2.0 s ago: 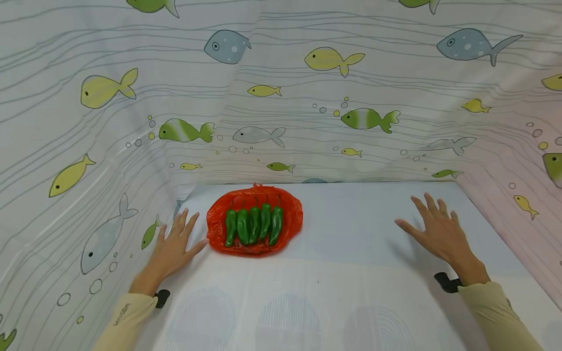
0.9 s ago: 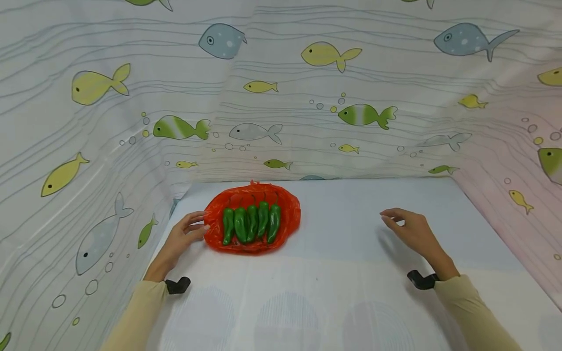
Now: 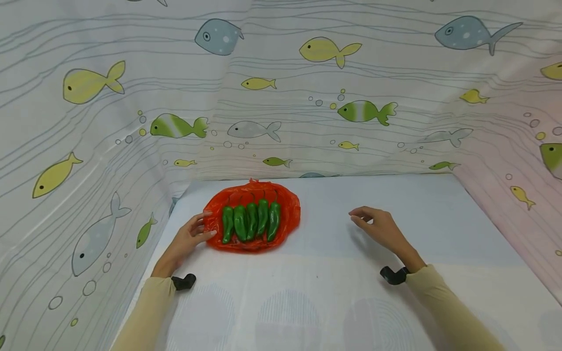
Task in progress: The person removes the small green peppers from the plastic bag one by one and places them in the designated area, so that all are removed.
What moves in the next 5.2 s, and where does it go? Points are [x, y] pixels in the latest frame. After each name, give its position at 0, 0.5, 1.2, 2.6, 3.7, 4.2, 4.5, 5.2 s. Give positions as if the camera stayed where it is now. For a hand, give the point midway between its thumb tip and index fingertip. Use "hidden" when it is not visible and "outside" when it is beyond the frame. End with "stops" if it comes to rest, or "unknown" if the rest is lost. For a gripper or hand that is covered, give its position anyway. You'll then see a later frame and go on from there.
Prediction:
right hand: [347, 218] [328, 214] [300, 209] [269, 205] [266, 208] [264, 208] [265, 209] [270, 206]

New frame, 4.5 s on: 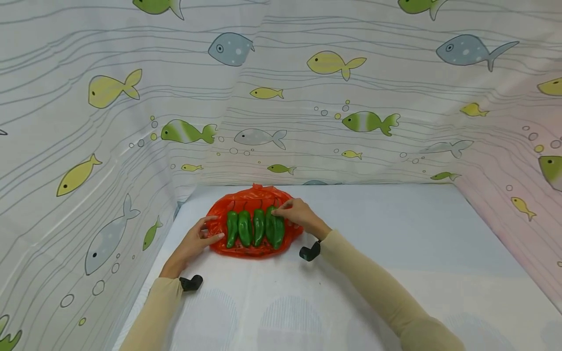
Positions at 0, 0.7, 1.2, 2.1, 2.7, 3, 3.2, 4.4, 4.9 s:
small green pepper: [278, 230] [285, 230] [293, 223] [305, 221] [314, 220] [319, 218] [324, 219] [336, 214] [338, 213]
right hand: [270, 214] [275, 211] [284, 204] [297, 202] [306, 201] [311, 201] [315, 201] [329, 196] [331, 195]

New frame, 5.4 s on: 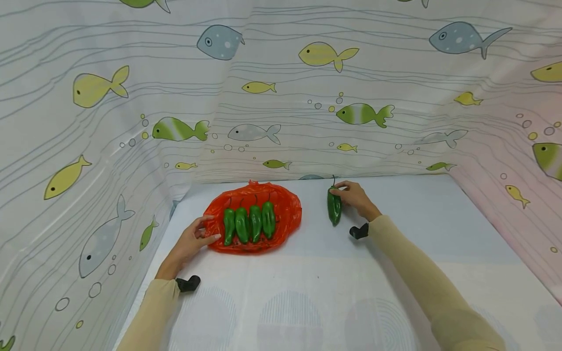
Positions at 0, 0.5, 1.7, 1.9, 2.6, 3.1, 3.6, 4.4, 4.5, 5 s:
right hand: [328, 190] [328, 190] [334, 189] [333, 188] [317, 188] [300, 193] [283, 198] [266, 205] stops

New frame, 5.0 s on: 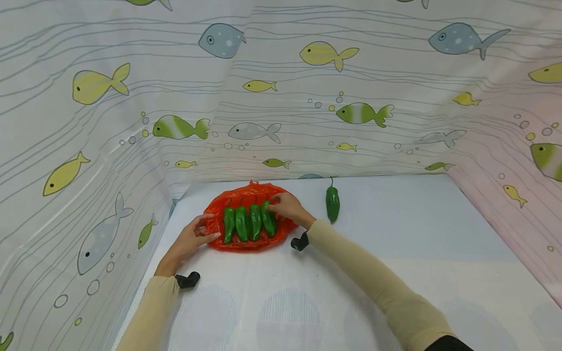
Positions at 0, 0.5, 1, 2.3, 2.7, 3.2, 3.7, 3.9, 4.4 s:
small green pepper: [269, 218] [268, 218] [268, 220] [268, 223] [273, 225] [277, 220] [283, 215] [285, 215] [291, 212]
right hand: [263, 204] [261, 204] [259, 209] [258, 205] [261, 208] [266, 203] [273, 197] [275, 196] [282, 194]

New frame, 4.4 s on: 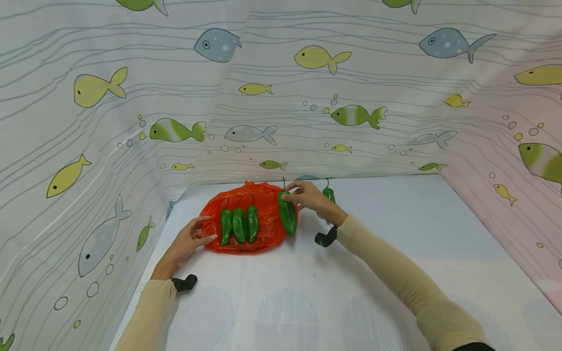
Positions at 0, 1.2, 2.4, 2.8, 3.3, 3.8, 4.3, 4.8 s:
small green pepper: [287, 213] [315, 209] [338, 203] [342, 203] [344, 204] stops
right hand: [278, 195] [308, 190] [333, 185] [337, 186] [339, 187] [339, 189] [341, 189] [344, 186]

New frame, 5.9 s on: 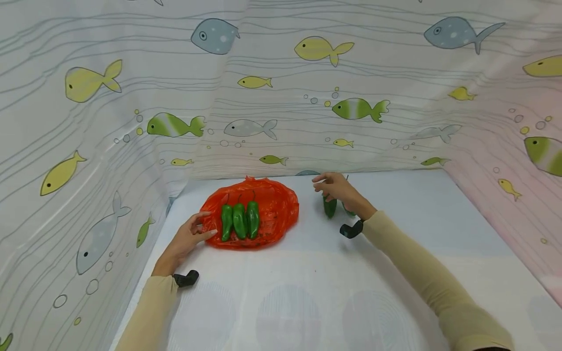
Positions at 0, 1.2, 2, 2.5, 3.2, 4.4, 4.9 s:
right hand: [309, 184] [265, 198] [255, 203] [252, 206] [248, 206] [244, 209] [243, 213]

